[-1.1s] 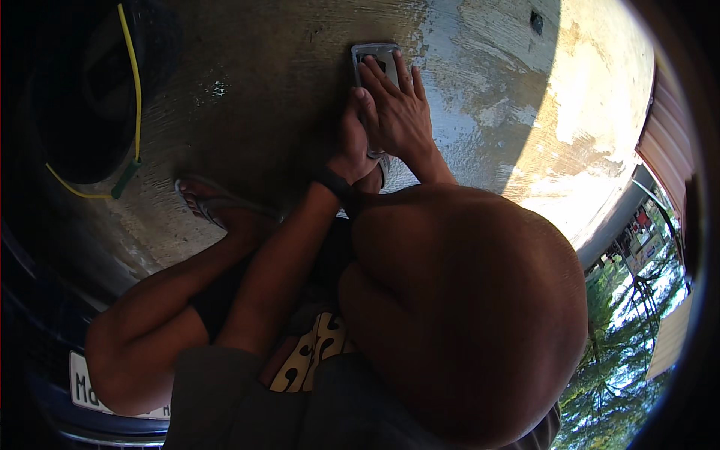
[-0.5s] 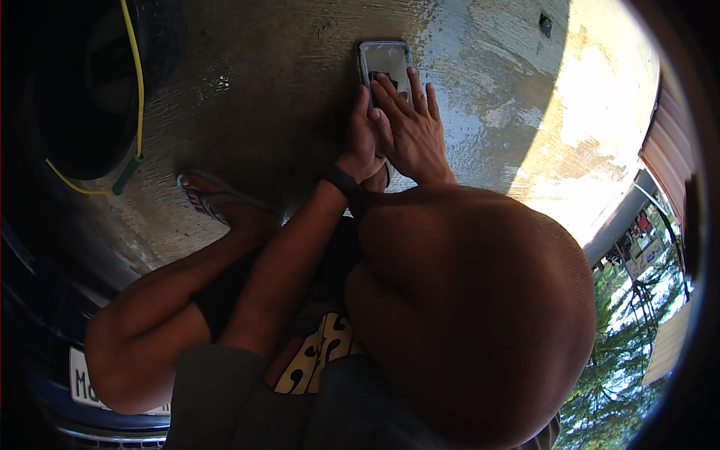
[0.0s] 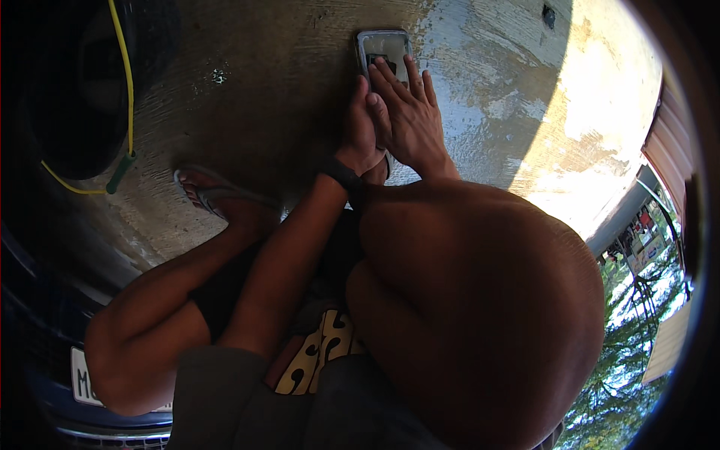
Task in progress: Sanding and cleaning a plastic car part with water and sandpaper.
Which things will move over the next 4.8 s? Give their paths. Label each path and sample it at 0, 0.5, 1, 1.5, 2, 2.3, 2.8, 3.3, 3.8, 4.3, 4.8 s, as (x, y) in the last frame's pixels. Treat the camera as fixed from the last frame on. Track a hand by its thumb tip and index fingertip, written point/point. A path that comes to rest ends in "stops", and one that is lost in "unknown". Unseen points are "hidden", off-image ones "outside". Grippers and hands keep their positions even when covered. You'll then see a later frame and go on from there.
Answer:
clear rectangular plastic car light lens: (385, 84) (388, 82) (388, 82) (393, 82) (393, 83) (394, 83) (390, 81) (394, 83) (397, 81) stops
small dark piece of sandpaper: (386, 73) (387, 74) (383, 67) (389, 84) (390, 63) (398, 52) (397, 90) (388, 53) (396, 100) (390, 53) (401, 110)

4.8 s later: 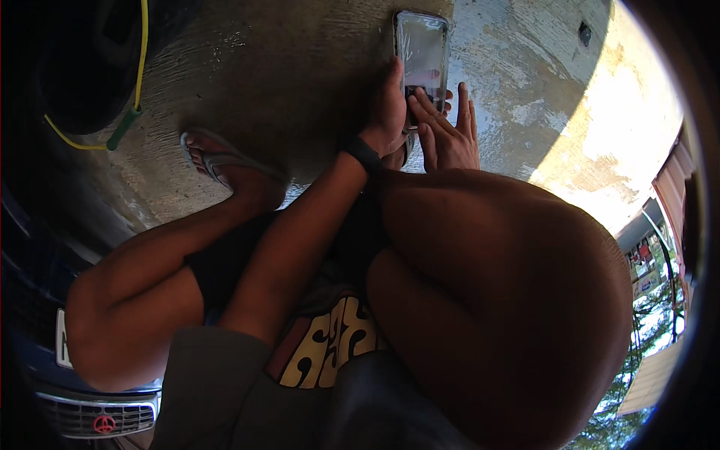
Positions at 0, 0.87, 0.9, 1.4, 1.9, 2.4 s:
small dark piece of sandpaper: (417, 97) (423, 71) (423, 88) (413, 42) (418, 71) (415, 31)
left hand: (388, 58)/(431, 73) (386, 54)/(430, 66) (388, 56)/(431, 68) (384, 55)/(422, 62) (389, 58)/(424, 66) (389, 55)/(422, 58)
right hand: (417, 115)/(410, 90) (419, 99)/(414, 72) (420, 102)/(416, 75) (411, 75)/(420, 48) (409, 89)/(415, 64) (401, 60)/(410, 35)

